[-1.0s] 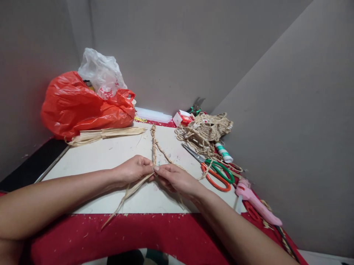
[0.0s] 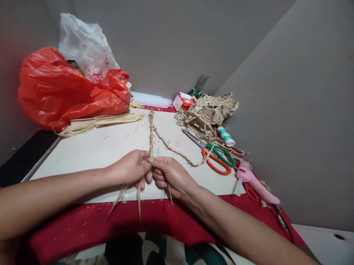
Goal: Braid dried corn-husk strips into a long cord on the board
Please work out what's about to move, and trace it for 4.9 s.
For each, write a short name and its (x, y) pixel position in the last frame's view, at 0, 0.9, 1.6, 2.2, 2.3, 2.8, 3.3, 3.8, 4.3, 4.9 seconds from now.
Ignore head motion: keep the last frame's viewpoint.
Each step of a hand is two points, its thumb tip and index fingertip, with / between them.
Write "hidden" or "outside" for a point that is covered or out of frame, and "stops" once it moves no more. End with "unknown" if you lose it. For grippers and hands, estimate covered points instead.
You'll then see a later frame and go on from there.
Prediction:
left hand: (156, 166)/(155, 169) (152, 160)/(152, 165) (154, 160)/(148, 167) (156, 162)/(151, 168) (156, 164)/(150, 166) (158, 159)/(151, 164) (153, 163)/(150, 167) (156, 171)/(157, 166) (151, 160)/(145, 168) (110, 124)/(113, 124)
right hand: (148, 158)/(156, 171) (152, 160)/(156, 169) (154, 164)/(160, 174) (149, 174)/(154, 185) (149, 183)/(156, 195) (153, 155)/(156, 166) (149, 157)/(159, 168) (148, 160)/(154, 174) (150, 160)/(153, 170) (149, 161)/(152, 171)

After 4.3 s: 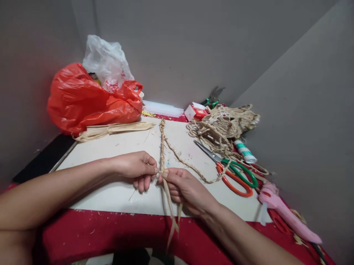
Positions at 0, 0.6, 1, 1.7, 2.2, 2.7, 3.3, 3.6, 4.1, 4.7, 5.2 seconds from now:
braided corn-husk cord: (162, 147) (162, 150) (164, 148) (175, 149) (173, 148) (174, 146) (174, 146) (172, 147) (172, 147) (171, 146) (170, 144)
wide corn-husk strip: hidden (117, 134) (114, 151) (131, 192) (140, 200) (146, 199) (138, 202) (141, 207) (133, 165) (115, 134) (96, 142)
narrow corn-husk strip: hidden hidden hidden hidden hidden hidden hidden hidden hidden (149, 210) (133, 193)
left hand: (162, 173)/(155, 180) (123, 132)/(125, 132) (140, 124)/(138, 125) (162, 180)/(157, 171) (164, 181)/(156, 177) (162, 176)/(154, 173) (162, 176)/(158, 175) (166, 179)/(159, 179) (154, 146)/(145, 146) (138, 141)/(133, 130) (163, 173)/(159, 177)
right hand: (161, 173)/(163, 183) (160, 174)/(162, 183) (159, 174)/(160, 181) (167, 172)/(171, 181) (163, 176)/(167, 182) stops

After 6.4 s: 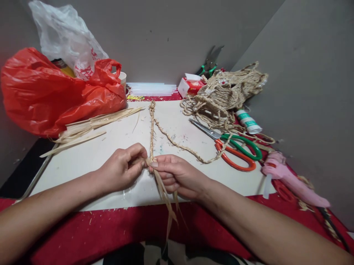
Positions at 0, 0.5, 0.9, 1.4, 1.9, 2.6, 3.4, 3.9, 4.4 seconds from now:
narrow corn-husk strip: (164, 193) (175, 193) (178, 182) (169, 199) (165, 200) (170, 200) hidden hidden hidden
left hand: (142, 164)/(143, 164) (140, 166)/(144, 165) (141, 168)/(144, 167) (144, 169)/(140, 173) (146, 162)/(143, 168) (152, 158)/(144, 167) (153, 163)/(148, 170) (155, 165)/(154, 170) (156, 166)/(153, 169)
right hand: (151, 165)/(155, 172) (152, 164)/(155, 171) (155, 164)/(157, 169) (151, 165)/(153, 174) (150, 166)/(156, 175) (152, 170)/(162, 177) (156, 168)/(165, 177) (151, 173)/(153, 188) (154, 183)/(153, 181)

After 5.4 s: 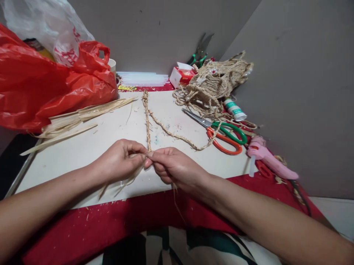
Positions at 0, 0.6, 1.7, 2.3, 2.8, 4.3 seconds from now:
left hand: (149, 159)/(151, 164) (153, 169)/(154, 167) (151, 157)/(148, 167) (156, 161)/(153, 169) (157, 160)/(153, 167) (147, 152)/(146, 156)
right hand: (147, 153)/(149, 164) (146, 161)/(153, 167) (153, 161)/(156, 169) (150, 183)/(155, 194) (150, 153)/(154, 169) (151, 158)/(152, 166)

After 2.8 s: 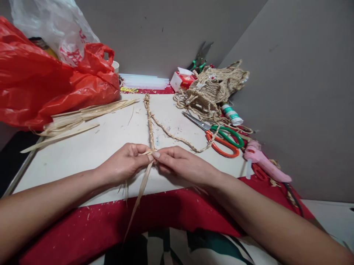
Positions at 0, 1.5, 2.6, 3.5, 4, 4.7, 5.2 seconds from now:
left hand: (160, 160)/(155, 167) (150, 152)/(149, 156) (157, 159)/(151, 171) (160, 162)/(159, 171) (148, 162)/(142, 174) (150, 164)/(150, 167) (154, 163)/(156, 173)
right hand: (153, 153)/(156, 169) (153, 158)/(154, 166) (159, 164)/(166, 175) (153, 159)/(157, 174) (152, 158)/(158, 173) (157, 160)/(155, 170) (155, 165)/(159, 175)

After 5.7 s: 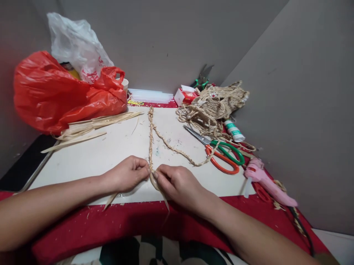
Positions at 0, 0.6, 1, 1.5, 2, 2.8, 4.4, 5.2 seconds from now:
braided corn-husk cord: (151, 140) (151, 141) (153, 138) (156, 129) (161, 134) (168, 108) (170, 128) (158, 102)
left hand: (153, 172)/(147, 180) (156, 172)/(150, 182) (153, 167)/(149, 176) (151, 140)/(149, 146) (169, 166)/(165, 174) (158, 143)/(156, 149) (146, 153)/(144, 160) (146, 149)/(144, 157)
right hand: (156, 175)/(163, 184) (149, 190)/(156, 203) (153, 187)/(159, 199) (168, 143)/(163, 153) (152, 115)/(157, 118) (186, 59)/(189, 61) unknown

